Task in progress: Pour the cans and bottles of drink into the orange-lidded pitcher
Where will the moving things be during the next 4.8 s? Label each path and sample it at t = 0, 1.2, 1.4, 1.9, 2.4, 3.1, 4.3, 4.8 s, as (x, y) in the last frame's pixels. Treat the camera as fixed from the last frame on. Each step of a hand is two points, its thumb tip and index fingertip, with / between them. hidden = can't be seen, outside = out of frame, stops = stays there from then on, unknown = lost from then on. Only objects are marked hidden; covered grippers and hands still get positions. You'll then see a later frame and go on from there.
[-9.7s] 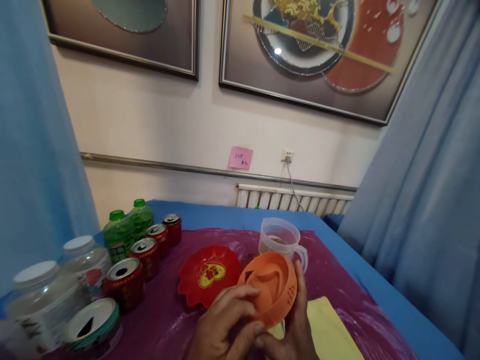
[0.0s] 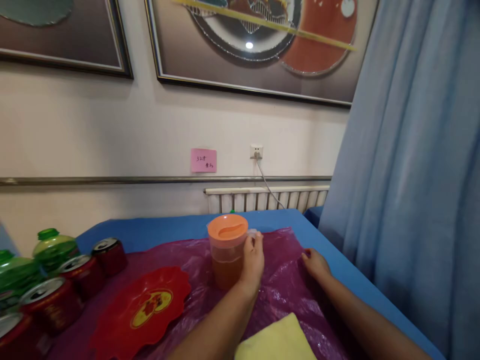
orange pitcher lid: (228, 228) (248, 223) (250, 224) (251, 224) (229, 222) (223, 231) (228, 242) (228, 249)
clear plastic pitcher: (229, 258) (249, 247) (251, 247) (252, 248) (231, 250) (222, 264) (226, 276) (226, 280)
left hand: (261, 231)/(263, 239) (240, 251)/(242, 275) (240, 251)/(242, 275) (239, 250)/(241, 273) (218, 245)/(221, 268) (243, 258)/(249, 264) (256, 267)/(260, 271) (255, 319)/(249, 284)
right hand: (303, 254)/(304, 252) (290, 237)/(293, 240) (292, 236)/(294, 240) (293, 235)/(297, 240) unknown

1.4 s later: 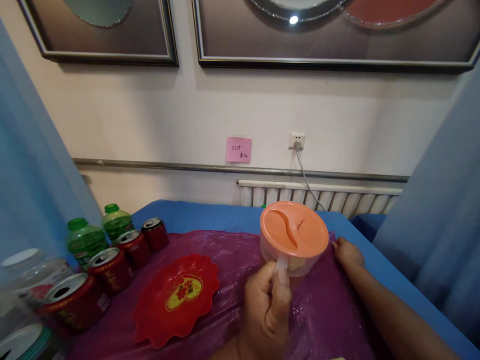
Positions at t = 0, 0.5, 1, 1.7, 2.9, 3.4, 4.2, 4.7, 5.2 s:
orange pitcher lid: (294, 229) (294, 229) (264, 220) (257, 230) (260, 243) (260, 251) stops
clear plastic pitcher: (293, 258) (292, 259) (264, 254) (253, 268) (256, 281) (256, 286) stops
left hand: (282, 267)/(281, 298) (279, 264)/(279, 293) (251, 250)/(253, 276) (282, 272)/(287, 279) (295, 283)/(300, 288) (292, 355)/(284, 301) (162, 302)/(153, 328) (167, 295)/(156, 319) outside/(59, 329)

